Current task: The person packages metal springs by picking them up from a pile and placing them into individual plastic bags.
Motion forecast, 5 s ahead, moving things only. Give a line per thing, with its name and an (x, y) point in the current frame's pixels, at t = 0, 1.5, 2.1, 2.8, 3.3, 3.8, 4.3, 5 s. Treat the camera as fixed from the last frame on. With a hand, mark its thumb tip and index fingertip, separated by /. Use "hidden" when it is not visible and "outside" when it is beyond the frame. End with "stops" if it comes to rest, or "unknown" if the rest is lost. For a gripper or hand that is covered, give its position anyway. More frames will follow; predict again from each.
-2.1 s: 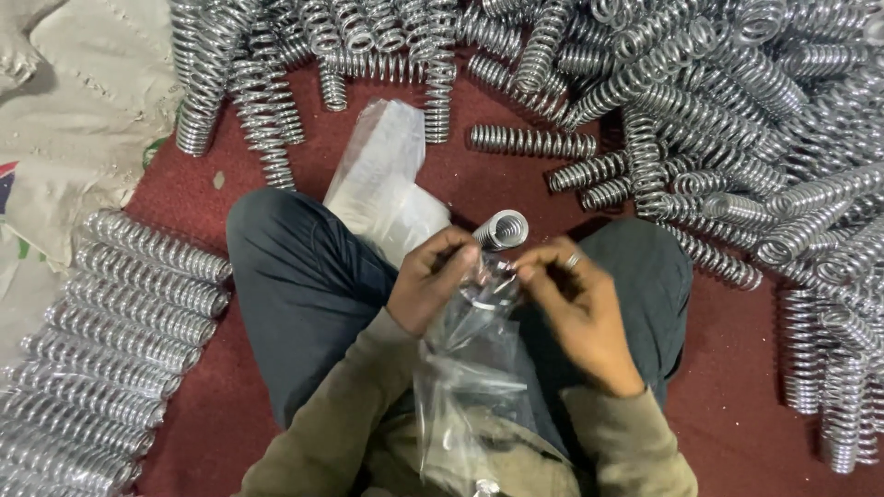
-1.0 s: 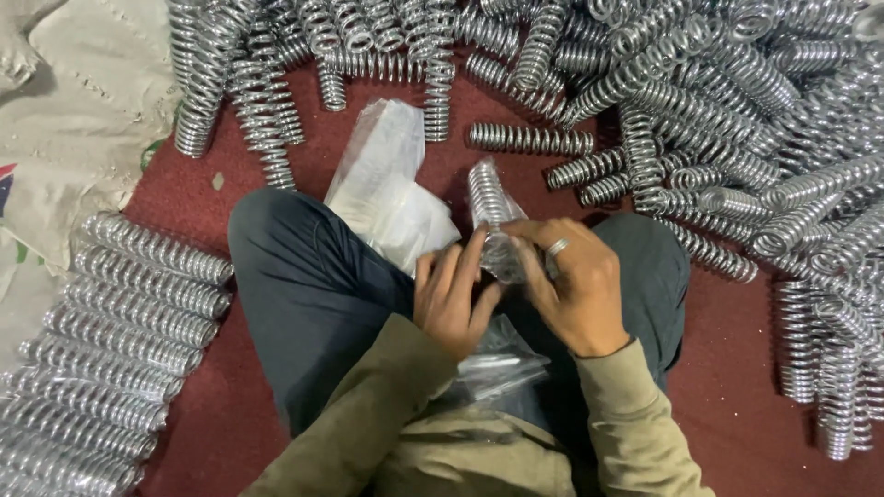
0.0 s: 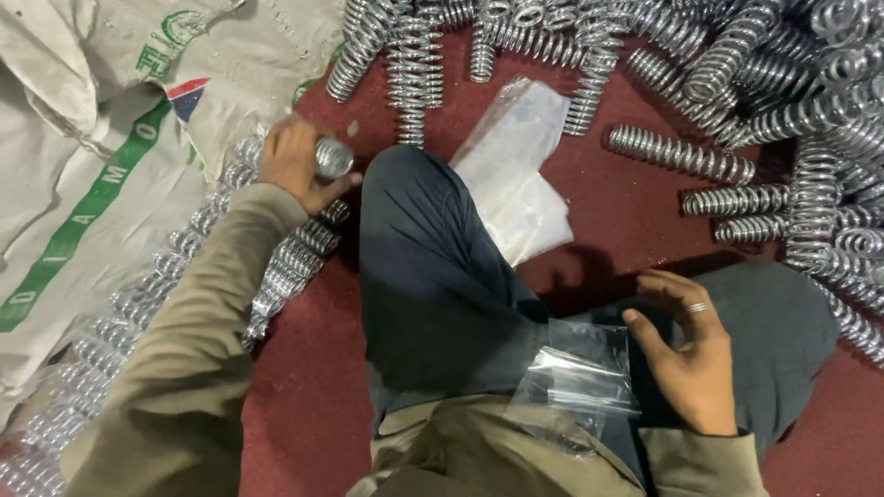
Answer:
chrome coil spring: (320, 156) (303, 228) stops
chrome coil spring: (809, 200) (761, 205) (627, 218) (627, 234) (627, 234) (624, 229) (661, 257) (446, 206)
clear plastic bag: (320, 156) (303, 228) stops
clear plastic bag: (577, 384) (577, 384) (576, 317) (643, 403) (588, 258) (618, 228) (649, 258) (444, 200)
left hand: (358, 177)/(329, 148) (400, 289)/(392, 252) (542, 258)/(539, 255) (630, 356)/(629, 380) (563, 226)/(560, 212) (598, 246)/(589, 215) (651, 276)/(670, 242) (478, 236)/(413, 185)
right hand: (631, 313)/(643, 283) (766, 221)/(779, 201) (627, 195)/(669, 155) (687, 340)/(694, 358) (612, 228)/(618, 225) (600, 266)/(607, 243) (626, 286)/(633, 299) (558, 310)/(551, 256)

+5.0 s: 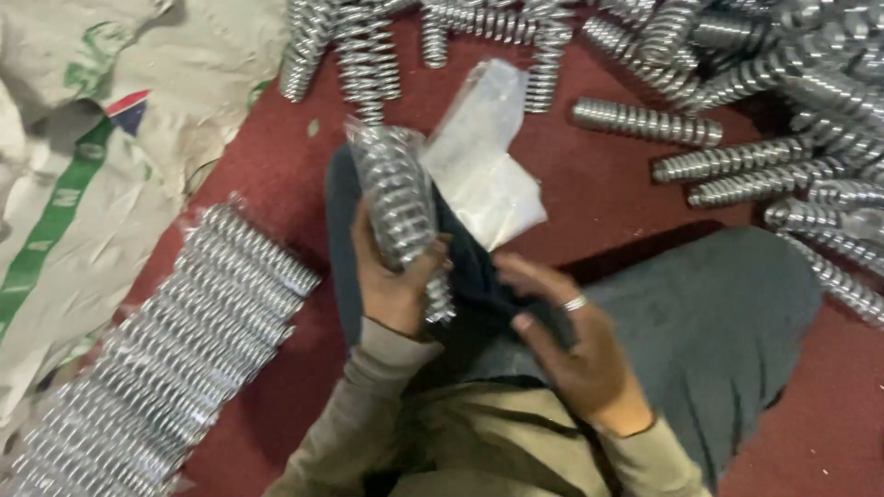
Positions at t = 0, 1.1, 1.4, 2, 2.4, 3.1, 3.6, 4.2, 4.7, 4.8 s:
chrome coil spring: (646, 123) (634, 142) (599, 212) (598, 224) (598, 224) (573, 224) (588, 253) (483, 238) (137, 329) (150, 322)
chrome coil spring: (639, 62) (639, 62) (639, 62) (639, 62) (639, 62) (639, 62) (639, 62) (639, 62) (639, 62) (596, 111)
clear plastic bag: hidden (480, 125) (476, 105) (557, 394) (544, 327) (568, 221) (584, 251) (482, 237) (138, 328) (150, 322)
left hand: (443, 245)/(374, 199) (470, 124)/(438, 93) (441, 51)/(441, 30) (589, 316)/(599, 303) (570, 215)/(576, 217) (552, 243)/(540, 251) (609, 284)/(618, 218) (495, 259)/(445, 199) (187, 337)/(109, 314) (205, 310)/(134, 290)
right hand: (520, 317)/(511, 263) (637, 159)/(671, 160) (578, 222)/(614, 225) (627, 301)/(629, 308) (624, 227)/(627, 237) (566, 253)/(575, 223) (582, 276)/(583, 289) (507, 325)/(510, 266) (644, 160)/(661, 143) (636, 161)/(650, 133)

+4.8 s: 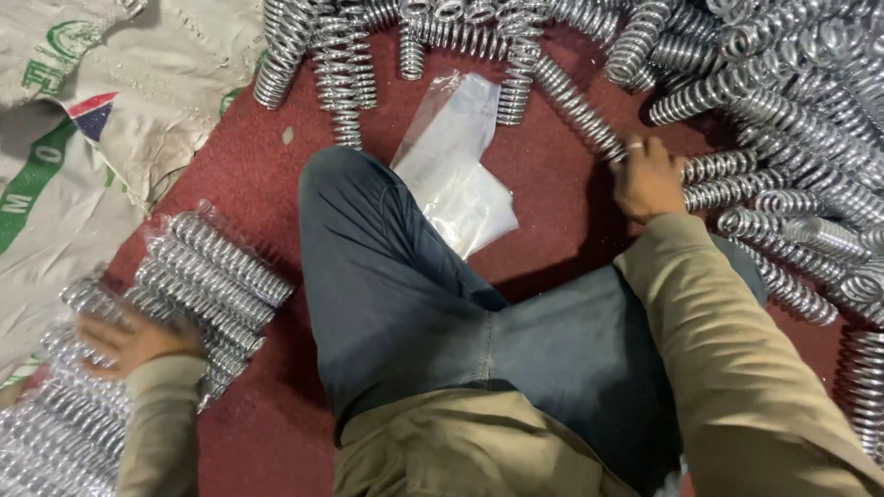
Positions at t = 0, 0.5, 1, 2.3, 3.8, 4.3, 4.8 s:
chrome coil spring: (581, 110) (586, 138) (588, 157) (588, 157) (484, 193) (156, 283) hidden
chrome coil spring: (704, 168) (704, 168) (704, 168) (704, 168) (704, 168) (672, 139) (765, 133)
clear plastic bag: hidden (454, 114) (560, 85) (552, 163) (481, 193) (157, 285) hidden
left hand: (182, 314)/(103, 295) (438, 108)/(406, 77) (539, 85)/(525, 88) (513, 212)/(509, 150) (473, 213)/(453, 194) (200, 311)/(170, 264) (445, 102)/(410, 69)
right hand: (612, 163)/(624, 136) (578, 164)/(598, 137) (575, 164)/(663, 75) (567, 191)/(572, 184) (539, 252)/(524, 225) (631, 176)/(612, 129) (744, 199)/(817, 185)

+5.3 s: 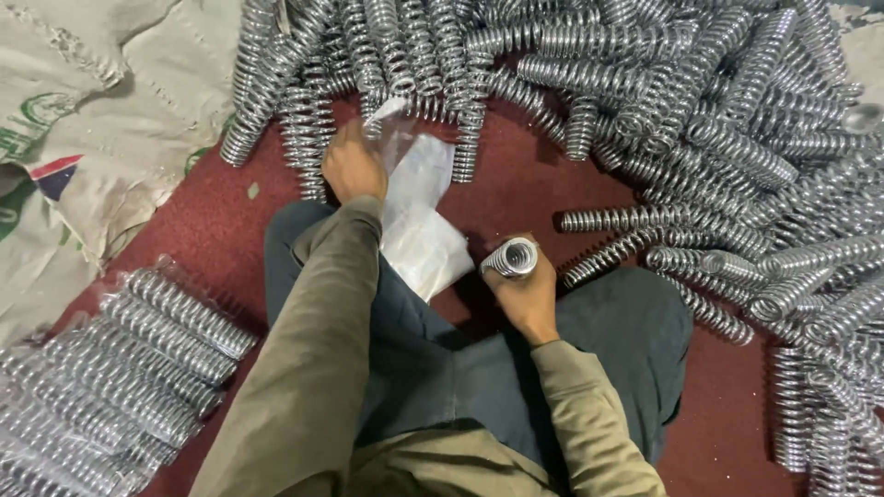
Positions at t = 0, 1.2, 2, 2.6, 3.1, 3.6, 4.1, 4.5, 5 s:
chrome coil spring: (511, 258) (511, 261) (500, 237) (469, 281) (479, 281) (509, 304) (496, 327) (336, 278) (113, 356)
clear plastic bag: (391, 145) (480, 330) (501, 224) (469, 281) (486, 309) (509, 304) (496, 328) (332, 275) (112, 357)
left hand: (360, 142)/(363, 130) (482, 245)/(489, 263) (505, 292)/(481, 259) (477, 243)/(491, 237) (502, 292)/(523, 251) (529, 329)/(541, 315) (523, 377)/(531, 320) (380, 317)/(321, 271) (154, 337)/(80, 319)
right hand: (486, 272)/(497, 246) (549, 252)/(551, 268) (483, 318)/(510, 266) (508, 306)/(533, 274) (488, 281)/(514, 257) (536, 328)/(547, 277) (525, 343)/(518, 318) (413, 404)/(397, 336) (496, 359)/(491, 320)

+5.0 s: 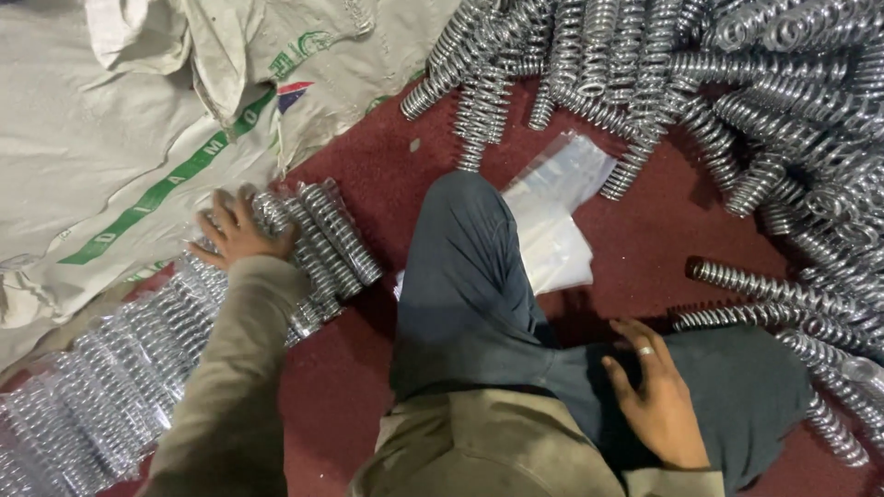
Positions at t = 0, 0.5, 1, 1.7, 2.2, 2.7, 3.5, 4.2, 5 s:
chrome coil spring: (732, 318) (745, 318) (792, 207) (666, 289) (688, 269) (688, 269) (675, 247) (680, 263) (340, 182)
chrome coil spring: (757, 286) (757, 286) (757, 286) (757, 286) (757, 286) (757, 286) (757, 286) (757, 286) (755, 221)
clear plastic bag: hidden hidden (558, 162) (679, 178) (698, 403) (651, 264) (677, 227) (678, 259) (335, 183)
left hand: (298, 223)/(247, 187) (268, 225)/(217, 226) (542, 162)/(526, 145) (631, 172)/(636, 158) (678, 346)/(681, 337) (641, 211)/(645, 233) (654, 286)/(622, 245) (656, 330)/(658, 247) (381, 190)/(360, 158)
right hand: (609, 363)/(615, 323) (677, 335)/(660, 307) (814, 295)/outside (617, 284)/(659, 259) (700, 337)/(694, 347) (701, 257)/(694, 250) (633, 321)/(666, 254) (688, 286)/(680, 259) (716, 234)/(743, 207)

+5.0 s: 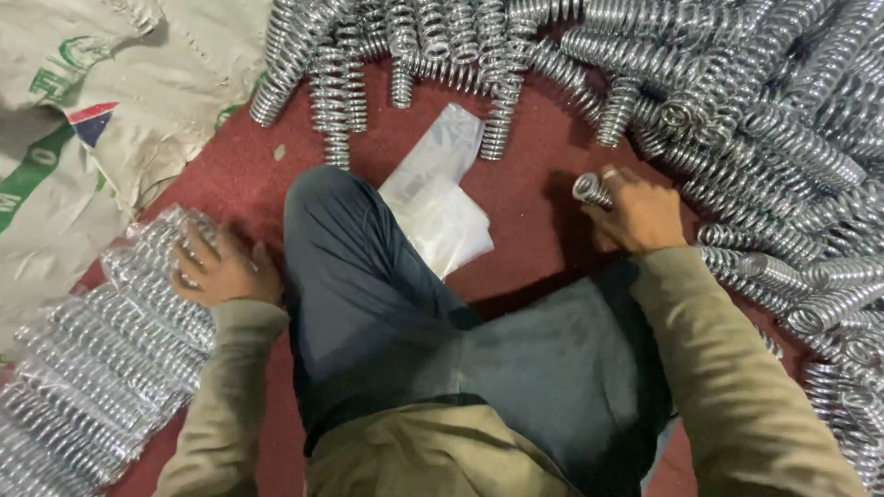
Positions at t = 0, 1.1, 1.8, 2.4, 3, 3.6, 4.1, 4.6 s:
chrome coil spring: (207, 255) (255, 248) stops
chrome coil spring: (615, 193) (582, 257) (582, 257) (582, 257) (569, 229) (591, 281) (380, 246) (60, 385)
clear plastic bag: (207, 255) (255, 248) stops
clear plastic bag: hidden (531, 274) (536, 418) (541, 319) (552, 233) (574, 287) (384, 245) (59, 387)
left hand: (260, 250)/(226, 225) (536, 229)/(527, 224) (525, 344)/(523, 378) (546, 223)/(544, 238) (548, 256)/(533, 238) (600, 293)/(609, 267) (412, 274)/(356, 222) (107, 390)/(22, 379)
right hand: (590, 212)/(606, 181) (628, 210)/(629, 205) (599, 335)/(586, 334) (580, 236)/(572, 231) (543, 275)/(548, 252) (585, 297)/(593, 285) (437, 345)/(432, 274) (499, 135)/(524, 125)

